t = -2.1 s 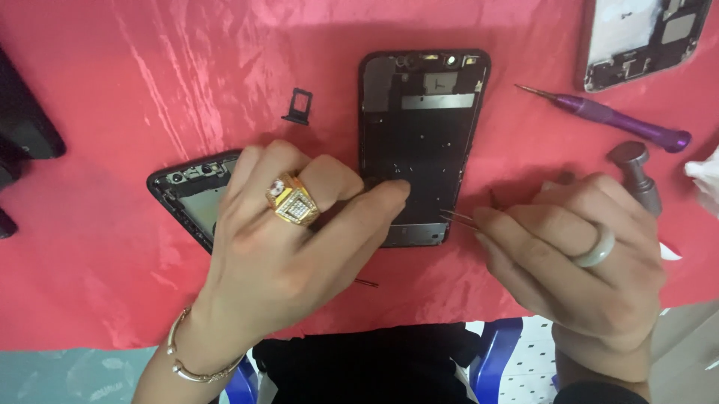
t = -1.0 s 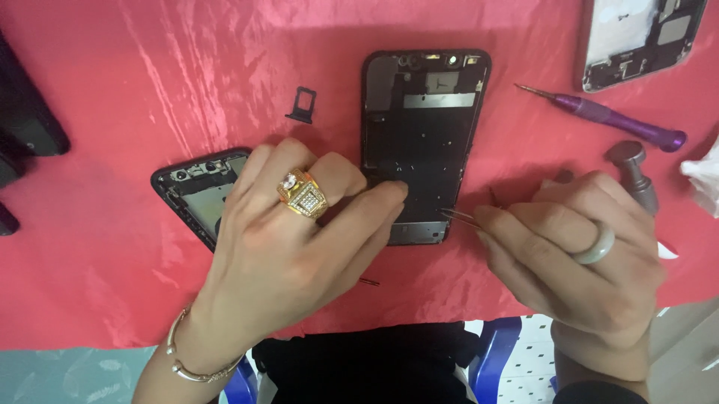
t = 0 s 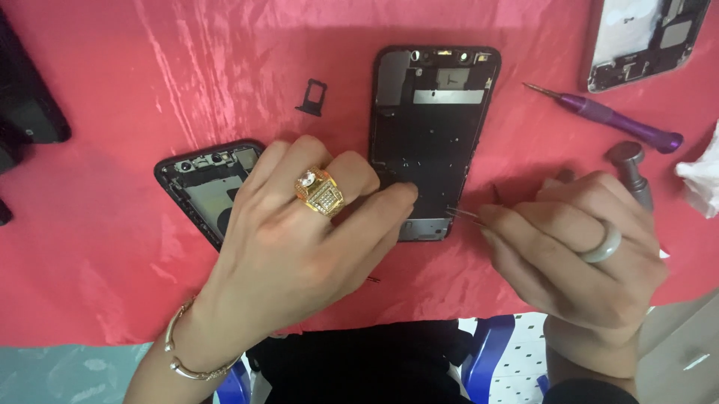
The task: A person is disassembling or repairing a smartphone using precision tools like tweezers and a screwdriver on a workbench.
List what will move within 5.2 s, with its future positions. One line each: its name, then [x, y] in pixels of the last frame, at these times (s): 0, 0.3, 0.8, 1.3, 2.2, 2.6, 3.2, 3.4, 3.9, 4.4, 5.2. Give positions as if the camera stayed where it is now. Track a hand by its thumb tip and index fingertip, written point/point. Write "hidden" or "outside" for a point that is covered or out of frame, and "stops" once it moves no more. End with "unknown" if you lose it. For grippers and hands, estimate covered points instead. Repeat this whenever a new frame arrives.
metal tweezers: [473, 218] [481, 236] [482, 259] [485, 261] [481, 255] [483, 261] [484, 259] [486, 261] [489, 227] [472, 212] [490, 228]
left hand: [373, 173]/[392, 203] [402, 193]/[424, 204] [440, 242]/[437, 246] [410, 228]/[429, 254] [439, 238]/[438, 250] [440, 240]/[440, 255] [446, 251]/[447, 252] [445, 255]/[452, 255] [426, 214]/[431, 228] [424, 201]/[429, 214] [420, 202]/[426, 222]
right hand: [488, 205]/[493, 215] [497, 225]/[500, 224] [491, 252]/[505, 242] [491, 257]/[504, 244] [486, 243]/[499, 240] [496, 254]/[501, 243] [500, 248]/[507, 246] [498, 252]/[505, 246] [503, 217]/[506, 219] [483, 205]/[490, 212] [503, 211]/[507, 219]

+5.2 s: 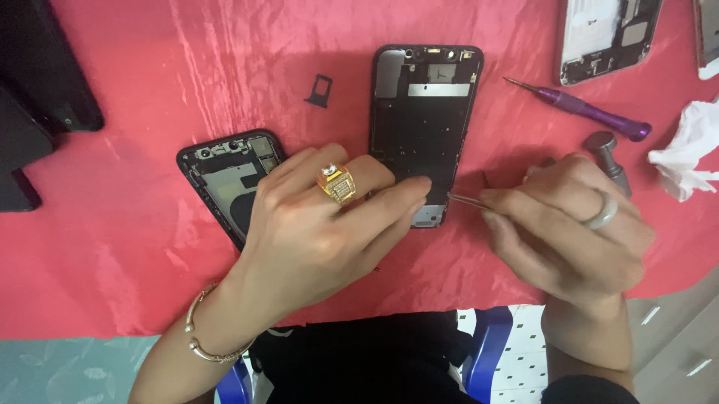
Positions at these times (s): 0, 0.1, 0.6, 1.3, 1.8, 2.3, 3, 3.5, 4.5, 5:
metal tweezers: [477, 203] [487, 207] [493, 208] [459, 199] [458, 192] [458, 191] [459, 195] [461, 197] [459, 198] [475, 220]
left hand: [413, 174]/[419, 191] [407, 178]/[417, 193] [411, 182]/[415, 193] [398, 170]/[407, 182] [402, 166]/[407, 178] [404, 165]/[409, 177] [403, 168]/[407, 179] [407, 171]/[406, 183] [403, 173]/[403, 187] [422, 188]/[418, 201]
right hand: [489, 187]/[493, 194] [492, 194]/[497, 195] [496, 199]/[502, 198] [472, 189]/[477, 193] [472, 179]/[473, 185] [472, 176]/[476, 189] [473, 182]/[474, 192] [469, 191]/[473, 192] [464, 184]/[471, 194] [491, 213]/[494, 212]

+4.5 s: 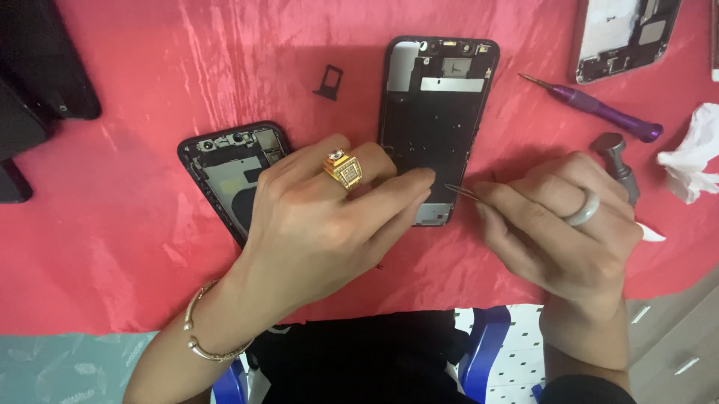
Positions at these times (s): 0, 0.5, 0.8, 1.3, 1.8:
metal tweezers: [471, 195] [488, 219] [489, 229] [487, 234] [485, 233]
left hand: [417, 168]/[418, 183] [438, 184]/[433, 198] [455, 198]/[451, 209] [458, 208]/[453, 215] [457, 212]/[450, 216]
right hand: [477, 182]/[483, 191] [505, 211]/[507, 211] [515, 222]/[510, 220] [504, 225]/[510, 223] [502, 230]/[506, 226]

